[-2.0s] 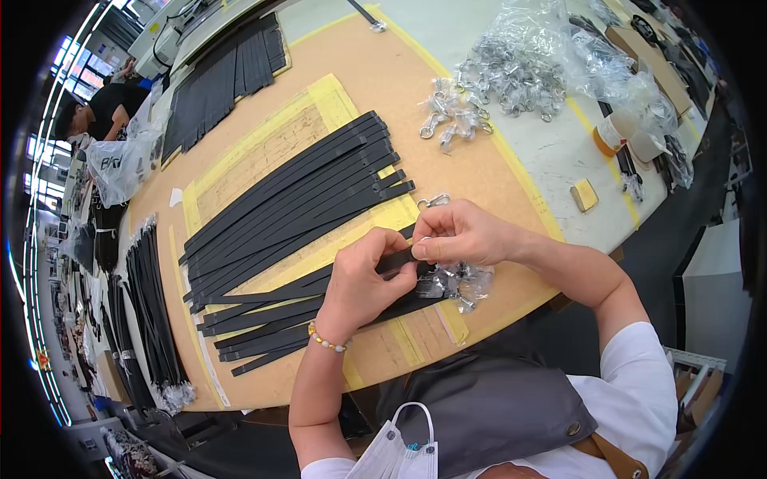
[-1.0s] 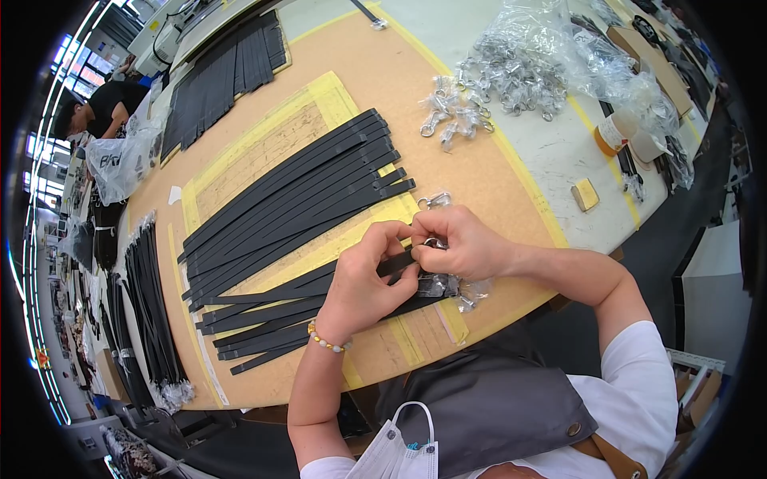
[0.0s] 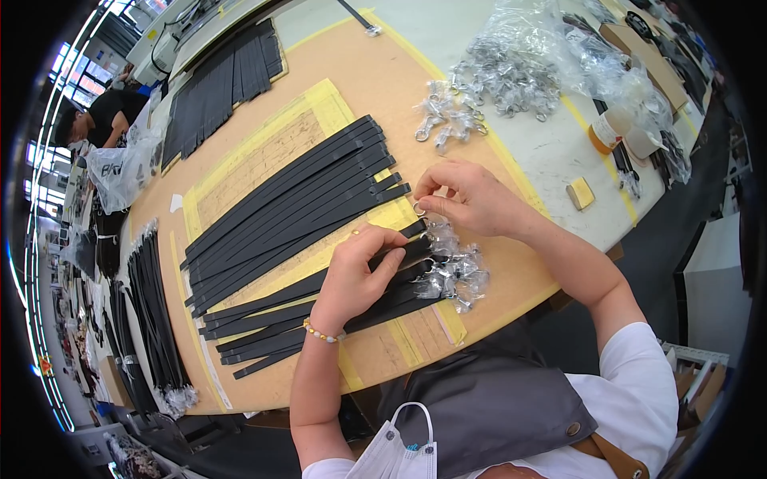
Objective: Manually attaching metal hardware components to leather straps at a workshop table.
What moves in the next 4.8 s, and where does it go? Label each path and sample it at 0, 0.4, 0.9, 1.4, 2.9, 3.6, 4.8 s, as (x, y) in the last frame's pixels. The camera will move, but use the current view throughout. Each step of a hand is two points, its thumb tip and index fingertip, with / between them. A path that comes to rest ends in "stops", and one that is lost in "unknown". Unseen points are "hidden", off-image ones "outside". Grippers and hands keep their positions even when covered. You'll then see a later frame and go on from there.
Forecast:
black leather strap: (300, 244) (296, 255) (296, 257) (297, 283) (307, 287) stops
metal swivel clasp: (423, 207) (427, 202) (413, 197) (412, 245) (424, 239) (424, 241) (437, 224)
left hand: (400, 256)/(401, 244) (380, 221)/(372, 203) (379, 222)/(367, 209) (396, 249)/(386, 234) (409, 261)/(399, 247) (410, 262)/(402, 249) (405, 263)/(403, 230)
right hand: (425, 208)/(428, 205) (440, 201)/(439, 194) (420, 197)/(418, 190) (421, 228)/(407, 222) (415, 250)/(420, 253) (412, 256)/(421, 253) (418, 195)/(414, 192)

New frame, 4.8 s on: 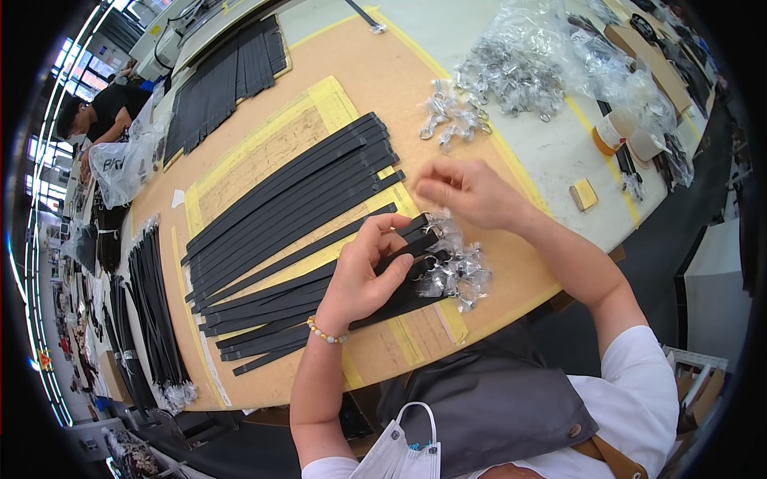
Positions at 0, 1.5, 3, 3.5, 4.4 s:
black leather strap: (296, 256) (297, 278) stops
left hand: (409, 261)/(406, 227) (393, 256)/(386, 235) (400, 268)/(393, 248) (400, 256)/(386, 236) (397, 255)/(388, 239)
right hand: (422, 193)/(419, 190) (429, 243)/(416, 232) (436, 240)/(425, 248) (418, 231)/(409, 224) (423, 232)/(407, 225)

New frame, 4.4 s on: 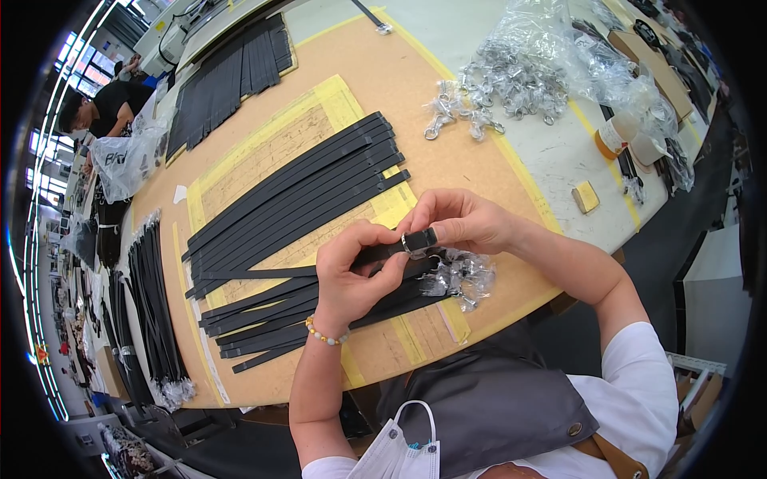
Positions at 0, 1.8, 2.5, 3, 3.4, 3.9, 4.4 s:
metal swivel clasp: (410, 245) (430, 238) (434, 242) (432, 235) (429, 200) (429, 200) hidden
metal swivel clasp: hidden hidden hidden hidden hidden (431, 157) (419, 184)
left hand: (402, 253)/(393, 237) (415, 259)/(407, 244) (409, 267)/(409, 234) (404, 255)/(402, 227) (385, 222)/(382, 219) (375, 200)/(369, 194) (379, 213)/(373, 207)
right hand: (428, 230)/(412, 223) (418, 251)/(427, 250) (418, 254)/(424, 255) (415, 251)/(425, 255) (426, 167)/(420, 165) (444, 154)/(440, 147) (428, 180)/(423, 181)

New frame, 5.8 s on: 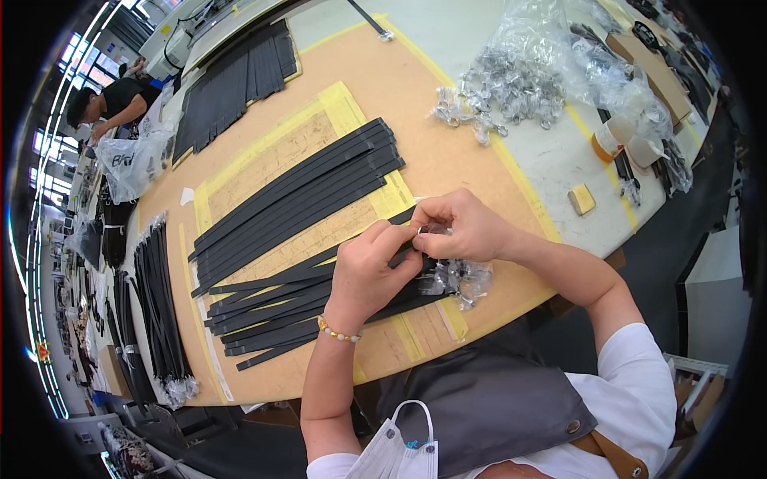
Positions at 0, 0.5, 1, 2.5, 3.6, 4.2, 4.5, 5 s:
black leather strap: (296, 230) (296, 230) (296, 230) (296, 230) (302, 251) (306, 267) (308, 267) (315, 273)
metal swivel clasp: (422, 231) (422, 228) (426, 227) (434, 210) hidden hidden hidden hidden
metal swivel clasp: hidden hidden hidden hidden (422, 185) (411, 229) (417, 236) (425, 229)
left hand: (416, 248)/(413, 234) (411, 250)/(400, 235) (410, 249)/(401, 236) (393, 229)/(397, 223) (390, 219)/(381, 212) (401, 236)/(393, 221) (408, 245)/(404, 229) (418, 248)/(409, 230)
right hand: (416, 244)/(414, 239) (413, 235)/(420, 240) (414, 238)/(420, 240) (438, 171)/(442, 169) (425, 184)/(418, 180) (429, 214)/(407, 203) (428, 229)/(413, 221) (419, 238)/(423, 243)

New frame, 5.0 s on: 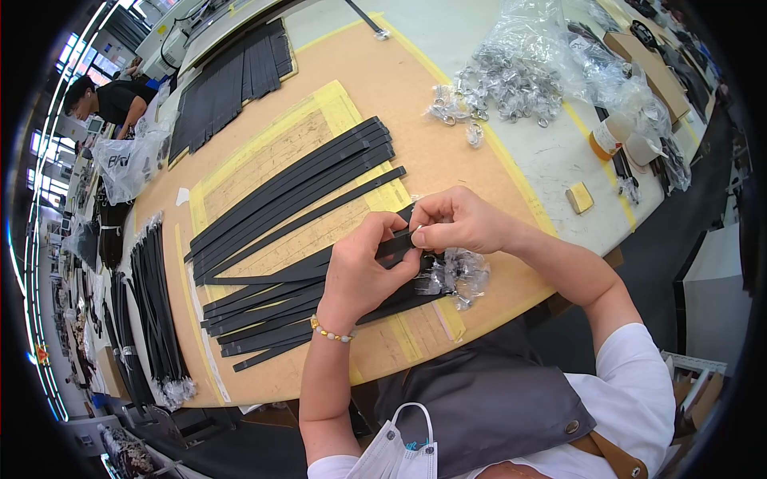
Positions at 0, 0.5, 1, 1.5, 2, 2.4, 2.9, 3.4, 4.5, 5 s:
black leather strap: (309, 274) (308, 276) (307, 277) (306, 279) (308, 275) (310, 262) (297, 264) hidden hidden hidden
black leather strap: (298, 222) (298, 222) (298, 222) (298, 222) (298, 222) (298, 222) (293, 234) (299, 251) (305, 264) (308, 276)
metal swivel clasp: (421, 229) (421, 228) (423, 229) (426, 233) (429, 229) (429, 207) (429, 207) hidden hidden hidden
metal swivel clasp: (473, 135) (473, 135) (473, 135) (473, 135) (473, 135) (454, 158) (434, 182) (426, 191) (421, 238) (423, 227)
left hand: (413, 248)/(404, 230) (410, 250)/(401, 234) (409, 250)/(402, 236) (400, 256)/(401, 230) (392, 253)/(396, 228) (394, 228)/(396, 218) (377, 197)/(367, 188) (383, 214)/(374, 198) (408, 245)/(407, 231) (410, 249)/(399, 230)
right hand: (414, 238)/(419, 242) (413, 237)/(418, 241) (414, 239)/(419, 243) (406, 246)/(414, 249) (410, 246)/(419, 248) (435, 160)/(448, 161) (438, 181)/(439, 170) (428, 191)/(423, 176) (422, 238)/(411, 230) (414, 235)/(418, 238)

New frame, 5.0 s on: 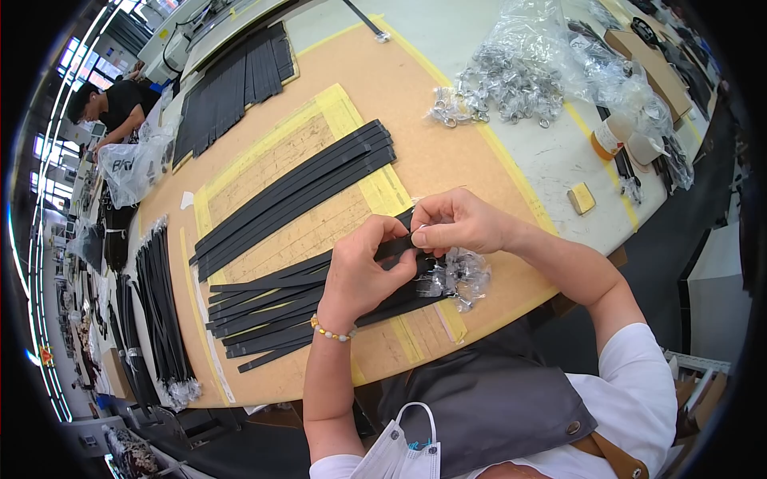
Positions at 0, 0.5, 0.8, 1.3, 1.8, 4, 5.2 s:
bundle of black straps with clasps: (312, 309) (312, 309) (312, 309) (312, 309) (312, 309) (312, 309) (355, 348)
left hand: (411, 251)/(401, 232) (409, 254)/(400, 239) (411, 252)/(402, 238) (414, 253)/(406, 235) (410, 257)/(399, 226) (337, 277)/(313, 251) (301, 407)/(288, 388)

